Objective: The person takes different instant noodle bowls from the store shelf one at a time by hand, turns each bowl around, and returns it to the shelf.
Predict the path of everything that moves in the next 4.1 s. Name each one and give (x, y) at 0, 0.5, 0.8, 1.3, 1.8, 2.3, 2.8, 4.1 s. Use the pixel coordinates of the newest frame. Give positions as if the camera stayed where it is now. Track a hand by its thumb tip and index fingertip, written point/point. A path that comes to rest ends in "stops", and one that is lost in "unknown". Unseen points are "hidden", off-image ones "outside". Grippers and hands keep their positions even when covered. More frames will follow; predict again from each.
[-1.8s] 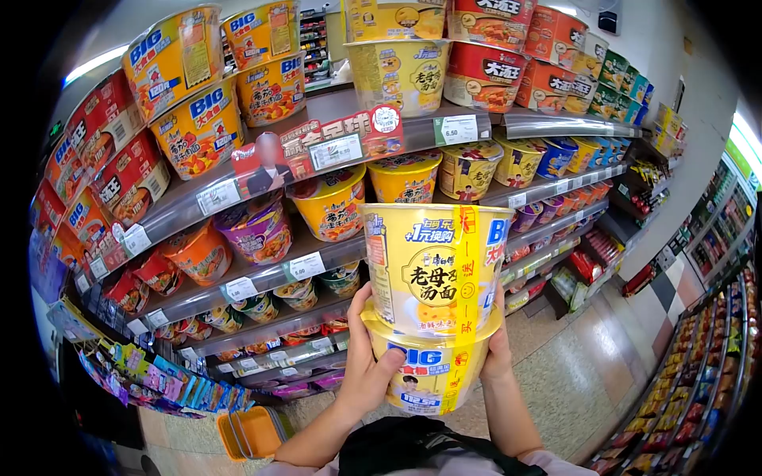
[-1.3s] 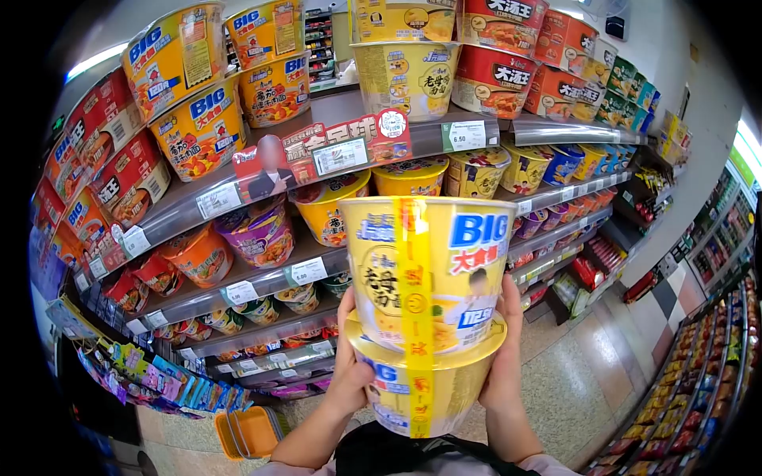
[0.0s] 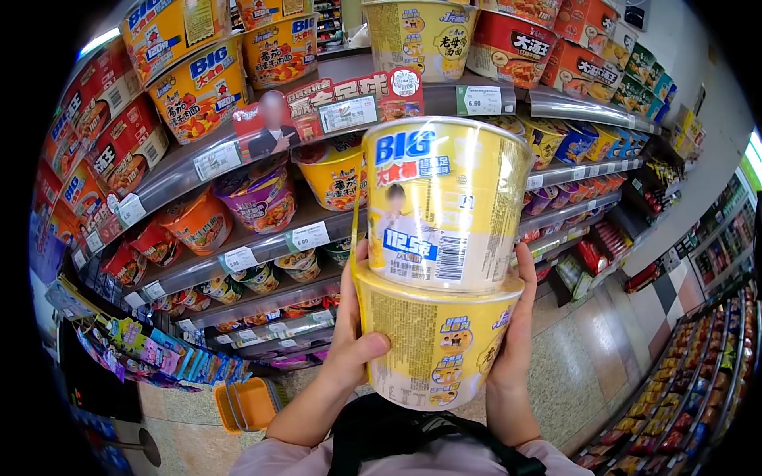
taped pair of yellow noodle bowls: (438, 271) (434, 271) (428, 270) (453, 252) (436, 266) (426, 263) (456, 262) (437, 260)
left hand: (388, 337)/(364, 252) (347, 347)/(372, 279) (334, 333)/(377, 288) (354, 293)/(361, 250) (359, 363)/(382, 285) (319, 344)/(377, 303) (345, 337)/(374, 286) (326, 314)/(376, 284)
right hand: (517, 313)/(520, 247) (537, 332)/(506, 261) (537, 335)/(488, 272) (547, 323)/(509, 254) (503, 356)/(528, 261) (551, 344)/(528, 262) (538, 377)/(542, 268) (526, 320)/(523, 242)

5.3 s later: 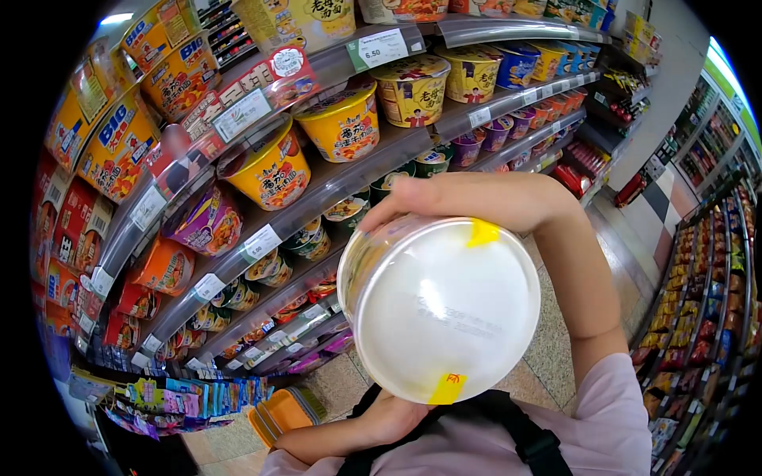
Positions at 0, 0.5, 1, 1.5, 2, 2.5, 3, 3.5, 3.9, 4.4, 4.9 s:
taped pair of yellow noodle bowls: (438, 303) (428, 309) (426, 313) (430, 330) (433, 349) (406, 298) (399, 159) (317, 131) outside (182, 14) (185, 40)
left hand: (421, 373)/(447, 350) (426, 365)/(464, 347) (434, 375)/(471, 350) (399, 371)/(453, 361) (410, 376)/(472, 364) (305, 370)/(418, 313) (269, 365)/(332, 205) (282, 357)/(195, 191) unknown
right hand: (387, 180)/(362, 227) (319, 233)/(346, 275) (313, 252)/(340, 293) (315, 283)/(344, 304) (295, 367)/(340, 345) (353, 362)/(304, 272) (366, 456)/(654, 24) (332, 333)/(451, 20) unknown

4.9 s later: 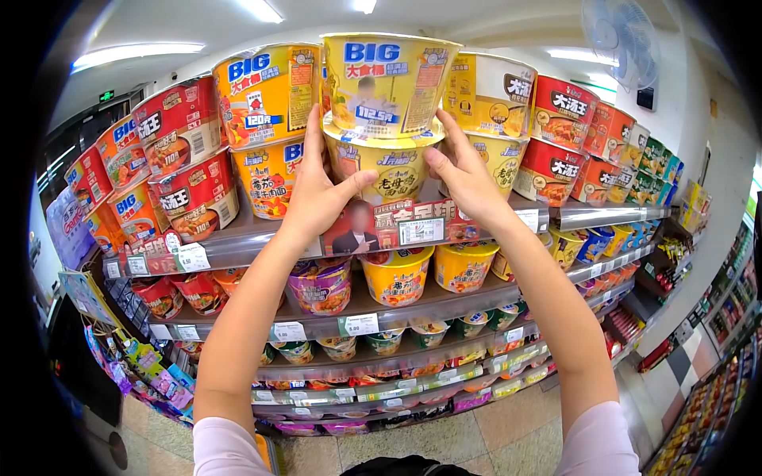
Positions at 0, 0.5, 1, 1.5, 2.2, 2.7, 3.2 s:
taped pair of yellow noodle bowls: (383, 121) (381, 122) (374, 136) stops
taped pair of white and yellow noodle bowls: (488, 125) (488, 125) (485, 129) (504, 122) (590, 280) (477, 403) (459, 415)
right hand: (426, 151)/(435, 114) (429, 156)/(448, 118) (492, 72)/(515, 65) (552, 72)/(570, 72) (711, 292)/(684, 252) (567, 351)/(560, 312) (553, 399)/(530, 367)

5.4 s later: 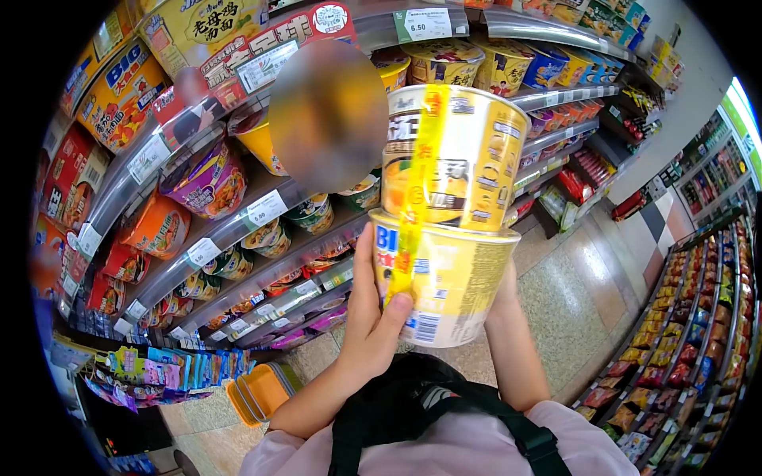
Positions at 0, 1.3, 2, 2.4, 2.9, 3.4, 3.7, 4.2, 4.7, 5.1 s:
taped pair of white and yellow noodle bowls: (445, 219) (414, 220) (425, 216) (396, 210) (429, 219) (420, 248) (427, 264) (426, 277) (433, 238) (415, 223)
left hand: (405, 286)/(375, 227) (357, 305)/(386, 250) (395, 321)/(344, 216) (311, 312)/(368, 263) (361, 289)/(367, 242) (348, 272)/(393, 264) (360, 274)/(417, 271) (365, 280)/(424, 278) (359, 314)/(406, 282) (394, 359)/(349, 226)
right hand: (502, 224)/(455, 219) (523, 260)/(498, 208) (512, 259)/(497, 206) (505, 296)/(494, 217) (519, 267)/(499, 197) (472, 253)/(459, 210) (484, 251)/(453, 214) (456, 248)/(439, 221) (513, 396)/(488, 264) (470, 376)/(528, 208)

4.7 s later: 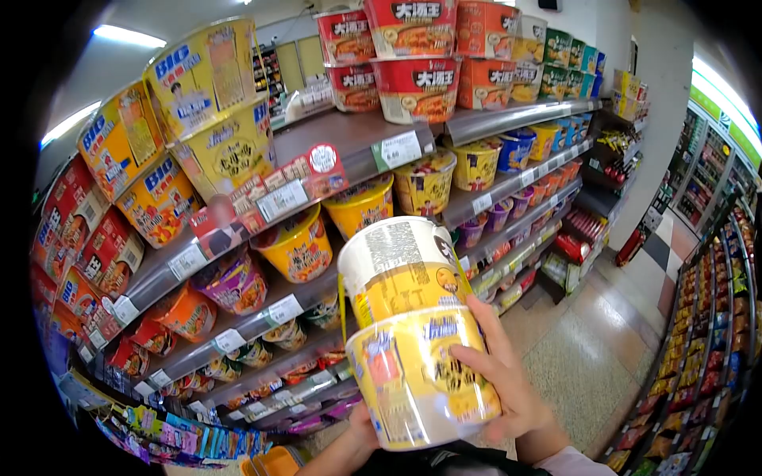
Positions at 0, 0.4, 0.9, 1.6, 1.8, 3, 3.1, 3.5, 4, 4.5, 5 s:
taped pair of white and yellow noodle bowls: (414, 331) (399, 322) (421, 219) (320, 41) (321, 55) (329, 66) stops
left hand: (364, 391)/(404, 366) (391, 421)/(352, 325) (395, 376)/(286, 241) (363, 90)/(273, 54) (358, 100)/(284, 66) (348, 171)/(331, 139) (349, 170)/(333, 142) (353, 167)/(338, 141) (347, 168)/(334, 141) (448, 63)/(417, 22) (464, 17)/outside
right hand: (473, 437)/(446, 347) (445, 427)/(484, 299) (430, 365)/(491, 208) (350, 43)/(383, 22) (355, 54)/(376, 35) (501, 307)/(501, 300) (510, 371)/(511, 370) (513, 422)/(517, 418) (487, 385)/(489, 383) (552, 344)/(552, 343) (541, 350)/(541, 353)

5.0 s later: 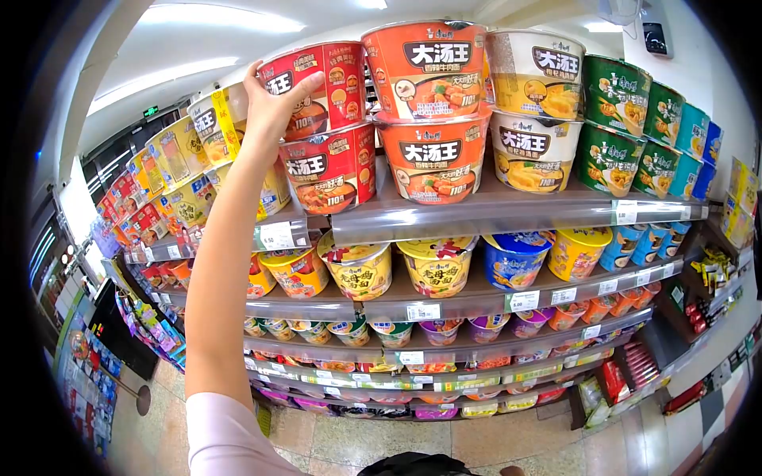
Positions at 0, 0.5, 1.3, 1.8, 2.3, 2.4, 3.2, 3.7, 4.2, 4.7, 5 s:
red noodle bowl: (313, 90) (294, 82) (370, 370) (422, 378) (417, 386) (414, 387) (427, 384) (435, 390) (421, 391) (429, 375) (433, 376)
left hand: (324, 76)/(262, 68) (300, 76)/(230, 71) (295, 379)/(331, 349) (356, 352)/(365, 332) (352, 359)/(364, 338) (352, 365)/(371, 343) (375, 384)/(386, 356) (359, 373)/(389, 363) (340, 391)/(389, 373) (361, 389)/(397, 380) (372, 384)/(394, 374)
right hand: (493, 473)/(493, 475) outside/(491, 474) (431, 366)/(416, 327) (473, 369)/(446, 361) (463, 377)/(461, 353) (452, 383)/(464, 347) (488, 365)/(485, 338) (497, 366)/(491, 335) (478, 377)/(489, 335) (485, 421)/(494, 341) (471, 432)/(484, 347)

